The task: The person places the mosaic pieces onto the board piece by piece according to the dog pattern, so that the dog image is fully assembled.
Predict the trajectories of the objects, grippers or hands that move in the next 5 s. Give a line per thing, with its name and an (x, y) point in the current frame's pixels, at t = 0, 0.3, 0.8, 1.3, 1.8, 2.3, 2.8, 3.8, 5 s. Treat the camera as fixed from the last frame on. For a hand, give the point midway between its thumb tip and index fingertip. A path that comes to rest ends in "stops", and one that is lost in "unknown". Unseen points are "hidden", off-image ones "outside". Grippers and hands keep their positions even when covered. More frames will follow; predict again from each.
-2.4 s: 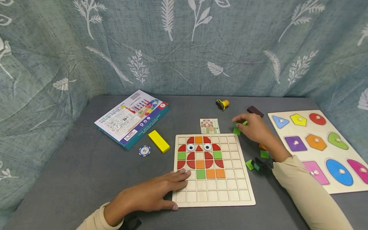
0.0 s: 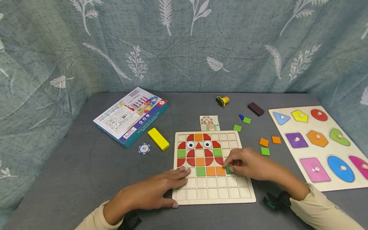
right hand: (218, 167) (218, 168) (219, 161) (226, 140) (232, 122) (233, 112) (232, 115) (229, 118) (231, 121)

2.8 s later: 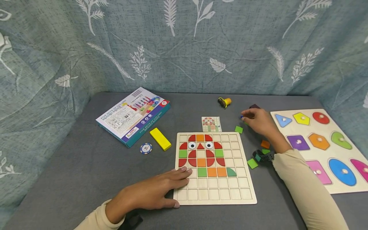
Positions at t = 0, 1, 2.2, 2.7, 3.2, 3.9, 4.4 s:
blue semicircle tile: (243, 118) (242, 119) (242, 124) (244, 129) (244, 144) (241, 160) (240, 170)
right hand: (233, 116) (231, 119) (233, 122) (235, 129) (234, 143) (231, 158) (232, 167)

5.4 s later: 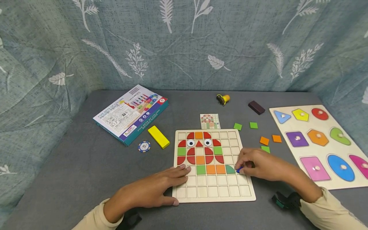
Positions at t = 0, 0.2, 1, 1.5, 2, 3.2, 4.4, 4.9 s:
light green square tile: (237, 127) (237, 127) (237, 127) (237, 127) (237, 127) (238, 126) (231, 128) (222, 137)
right hand: (229, 169) (229, 170) (230, 169) (232, 148) (235, 130) (230, 123) (221, 125) (213, 134)

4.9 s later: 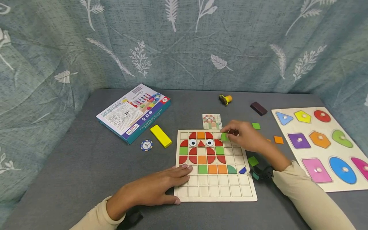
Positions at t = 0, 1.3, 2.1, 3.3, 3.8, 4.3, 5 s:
light green square tile: (225, 137) (205, 169) (204, 180) stops
right hand: (216, 133) (197, 165) (194, 176) (219, 158) (238, 147) (254, 137) (254, 138)

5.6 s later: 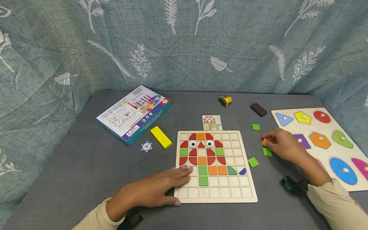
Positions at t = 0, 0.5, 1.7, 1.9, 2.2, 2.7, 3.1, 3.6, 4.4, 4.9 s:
orange square tile: (266, 142) (263, 142) (227, 161) (222, 165) (215, 172) (215, 180) stops
right hand: (252, 140) (250, 137) (217, 156) (211, 160) (205, 167) (204, 174) (203, 176) (208, 172) (231, 154) (248, 141)

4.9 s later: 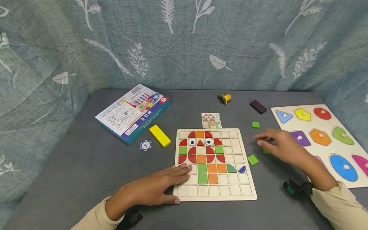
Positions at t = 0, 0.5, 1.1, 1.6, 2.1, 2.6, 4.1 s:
orange square tile: (279, 139) (279, 139) (277, 138) (278, 138) (273, 139) (260, 143) (224, 174)
right hand: (248, 139) (262, 132) (263, 135) (262, 137) (259, 138) (248, 140) (214, 171)

